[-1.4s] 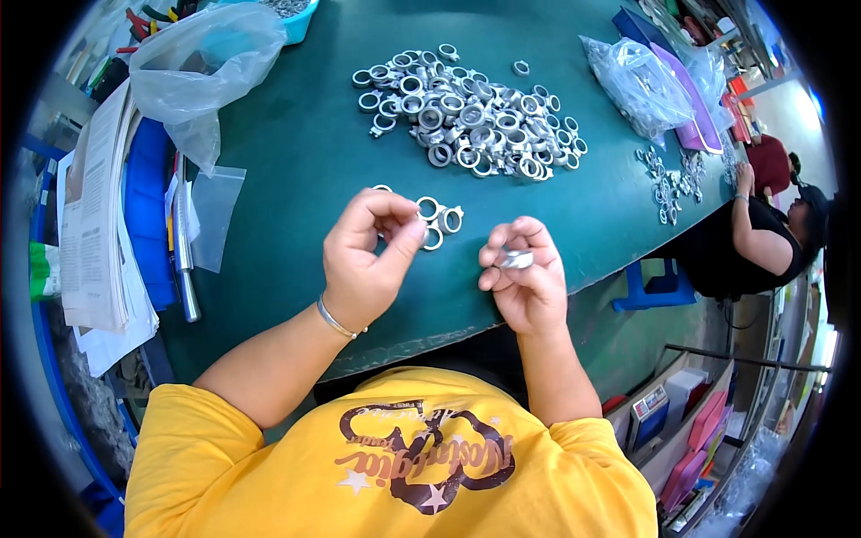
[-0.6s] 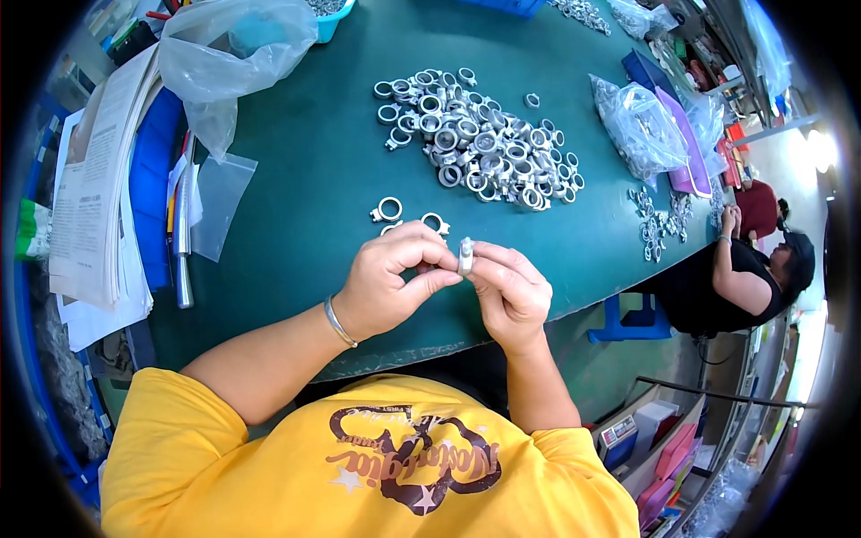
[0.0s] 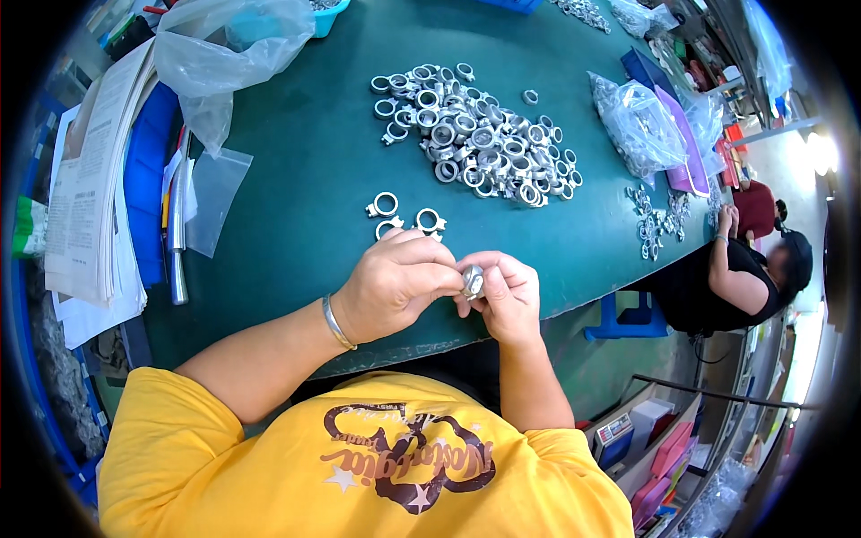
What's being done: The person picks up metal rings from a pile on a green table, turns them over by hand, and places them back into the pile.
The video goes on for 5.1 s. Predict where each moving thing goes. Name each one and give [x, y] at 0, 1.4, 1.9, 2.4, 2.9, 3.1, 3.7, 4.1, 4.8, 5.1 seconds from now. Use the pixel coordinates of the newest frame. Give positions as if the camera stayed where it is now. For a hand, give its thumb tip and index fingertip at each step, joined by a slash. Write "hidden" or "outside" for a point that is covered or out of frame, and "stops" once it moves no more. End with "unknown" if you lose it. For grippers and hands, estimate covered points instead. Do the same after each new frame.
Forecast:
silver metal ring: [472, 281] [439, 250] [445, 270] [464, 259] [477, 274] [469, 287] [469, 270] [568, 348] hidden hidden
silver metal ring: [442, 239] [442, 239] [442, 239] [420, 241] [452, 248] [440, 253] [448, 258] [558, 337] hidden hidden
silver metal ring: [428, 219] [428, 219] [428, 219] [428, 219] [428, 219] [428, 224] [430, 238] [430, 246] [453, 266] [457, 269]
left hand: [453, 288]/[456, 284] [430, 268]/[427, 256] [432, 278]/[432, 270] [395, 221]/[387, 205] [417, 250]/[417, 247] [427, 265]/[423, 260] [429, 273]/[432, 268] [406, 257]/[421, 242] [427, 273]/[437, 269] [406, 249]/[410, 240]
right hand: [492, 265]/[459, 263] [438, 269]/[440, 258] [456, 256]/[438, 253] [432, 250]/[432, 242] [443, 270]/[446, 259] [432, 276]/[439, 266] [449, 270]/[439, 251] [573, 323]/[563, 319] [536, 298]/[554, 282] [431, 281]/[450, 245]

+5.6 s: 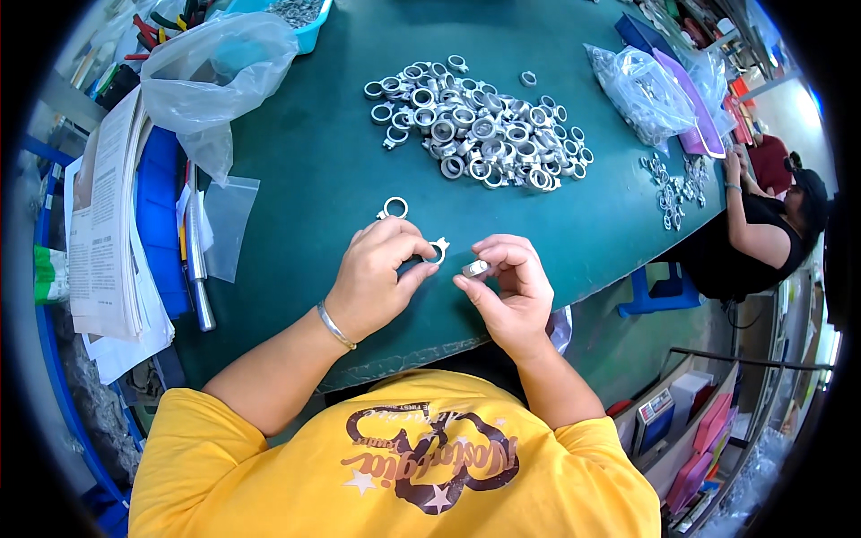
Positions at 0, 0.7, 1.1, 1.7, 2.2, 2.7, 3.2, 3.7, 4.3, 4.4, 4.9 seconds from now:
silver metal ring: [475, 269] [474, 258] [493, 267] [500, 278] [554, 296] [599, 280] hidden hidden hidden hidden hidden
silver metal ring: [435, 252] [433, 257] [431, 258] [461, 269] [521, 270] [551, 256] hidden hidden hidden hidden hidden
silver metal ring: [394, 208] [394, 208] [396, 209] [404, 229] [401, 229] [493, 259] [486, 247] [497, 249] [536, 250] [542, 250] [567, 250]
silver metal ring: hidden hidden hidden hidden hidden hidden hidden hidden [527, 183] [525, 186] [544, 232]
bunch of silver metal rings: [435, 106] [435, 106] [435, 106] [435, 106] [435, 106] [435, 106] [435, 106] [435, 106] [435, 106] [445, 105] [469, 171]
left hand: [428, 271]/[428, 256] [429, 260]/[427, 253] [377, 215]/[390, 199] [408, 246]/[405, 229] [401, 243]/[402, 218] [479, 258]/[481, 242] [480, 241]/[476, 240] [488, 247]/[478, 243] [440, 90]/[436, 70] [457, 108]/[450, 90] [465, 177]/[449, 138]
right hand: [459, 280]/[480, 254] [490, 263]/[472, 242] [488, 269]/[482, 236] [467, 283]/[471, 275] [520, 268]/[503, 264] [551, 258]/[550, 233] [491, 270]/[507, 246] [502, 264]/[509, 248] [527, 201]/[536, 191] [520, 200]/[533, 191] [537, 247]/[542, 236]

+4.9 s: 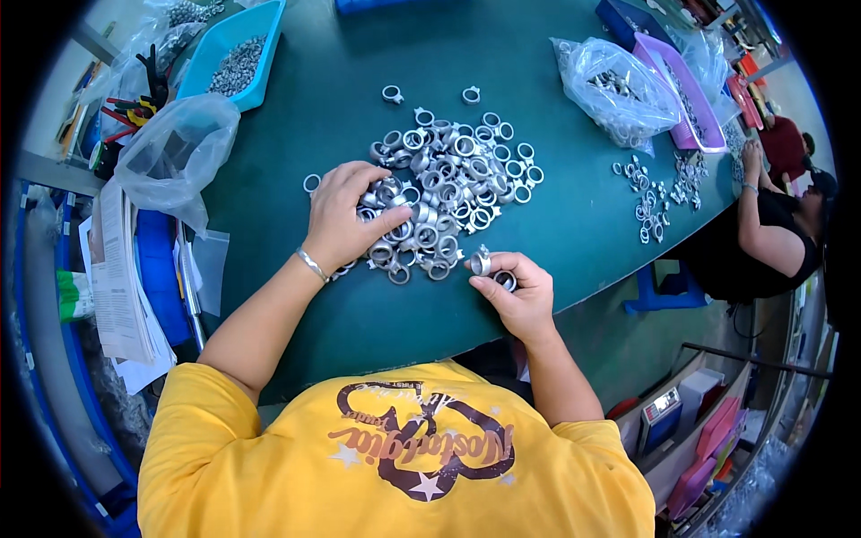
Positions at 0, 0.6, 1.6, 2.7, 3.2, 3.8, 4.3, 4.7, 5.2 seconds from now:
silver metal ring: [480, 262] [494, 285] hidden hidden hidden hidden hidden hidden hidden
bunch of silver metal rings: [391, 215] [389, 246] stops
silver metal ring: hidden [474, 250] [474, 250] [501, 291] [501, 300] [501, 310] hidden hidden hidden
silver metal ring: hidden [463, 268] [463, 268] [463, 268] [471, 258] [488, 281] [501, 288] [492, 287] [483, 276]
left hand: [400, 214]/[384, 176] [390, 238]/[371, 208] stops
right hand: [472, 278]/[479, 266] [492, 282]/[477, 270] [573, 291]/[573, 289] [501, 284]/[489, 269] [480, 265]/[482, 257] [489, 272]/[472, 265] [506, 280]/[490, 268] [500, 282]/[494, 271] [491, 270]/[482, 259]

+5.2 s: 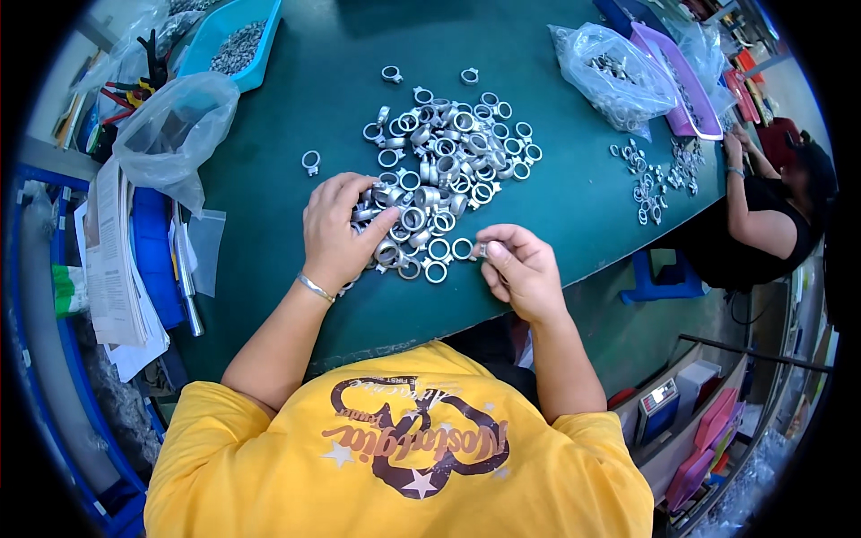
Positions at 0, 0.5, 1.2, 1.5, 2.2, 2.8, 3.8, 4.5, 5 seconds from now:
silver metal ring: [483, 250] [493, 250] [504, 251] [499, 255] hidden hidden hidden hidden hidden
silver metal ring: [463, 249] [463, 249] [463, 249] [463, 249] [463, 249] [482, 249] [502, 299] [502, 306] hidden
silver metal ring: [439, 249] [439, 249] [439, 249] [439, 249] [439, 249] [439, 249] [496, 271] [493, 271] hidden
right hand: [490, 246]/[481, 235] [485, 266]/[488, 228] [508, 264]/[500, 229] [497, 269]/[490, 232] [629, 95]/[610, 98] [474, 266]/[489, 261] [501, 266]/[485, 255] [494, 269]/[487, 245] [445, 241]/[451, 226]

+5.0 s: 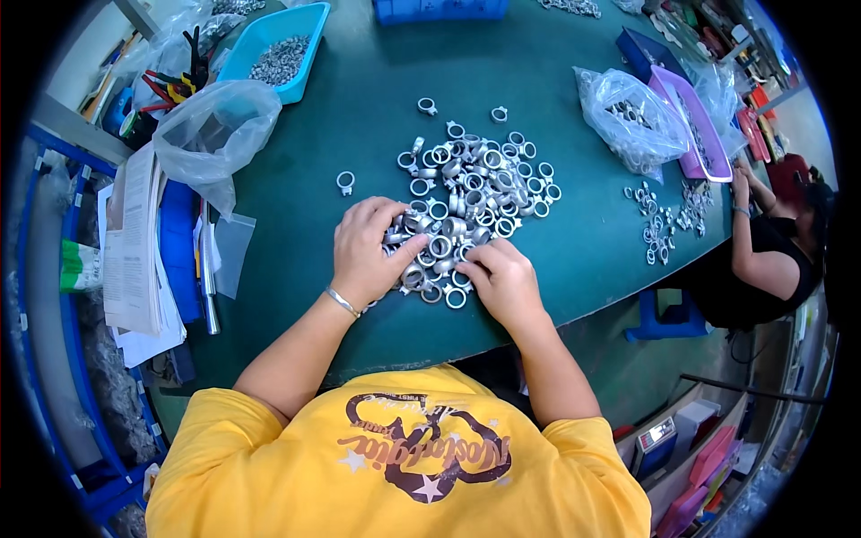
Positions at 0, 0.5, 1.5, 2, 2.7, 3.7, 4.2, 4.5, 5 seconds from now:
silver metal ring: [465, 253] [496, 286] [496, 290] [493, 293] hidden hidden hidden hidden hidden
silver metal ring: hidden hidden hidden hidden hidden [484, 249] [485, 282] [486, 287] [503, 280]
right hand: [464, 269]/[471, 256] [496, 281]/[484, 277] [499, 286]/[486, 275] [495, 290]/[485, 279] [602, 151]/[591, 146] [471, 244]/[482, 251] [485, 297]/[490, 289] [486, 303]/[489, 290] [511, 274]/[493, 270]

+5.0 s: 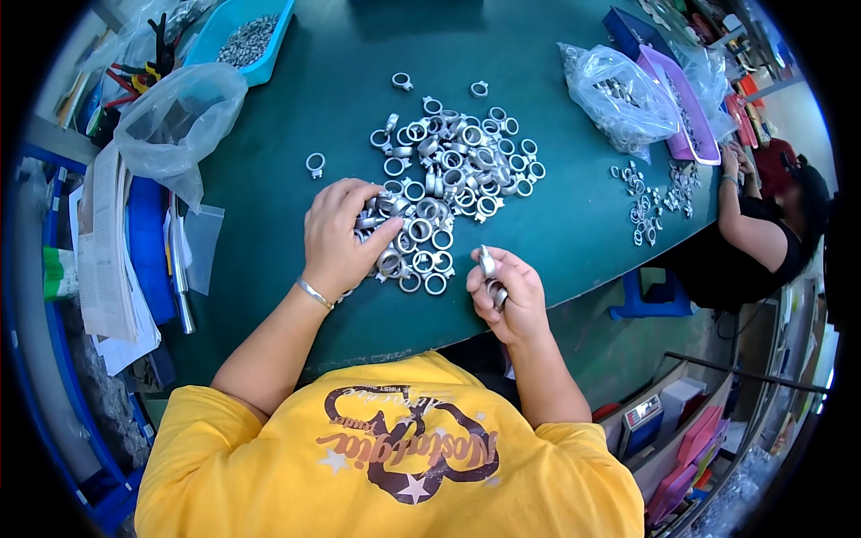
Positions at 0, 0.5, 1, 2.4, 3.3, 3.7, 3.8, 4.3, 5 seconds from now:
silver metal ring: [486, 262] [503, 258] [519, 254] [491, 275] [511, 268] hidden hidden hidden hidden
silver metal ring: [487, 206] [487, 206] [490, 240] [498, 248] [520, 242] hidden hidden hidden hidden
silver metal ring: hidden hidden hidden hidden [488, 201] [489, 219] [487, 228] [511, 225] hidden
right hand: [495, 257]/[475, 252] [494, 220]/[498, 218] [496, 236]/[498, 225] [498, 244]/[487, 243] [531, 236]/[516, 223] [485, 230]/[493, 221] [482, 243]/[489, 235] [514, 235]/[517, 228] [527, 335]/[526, 341]

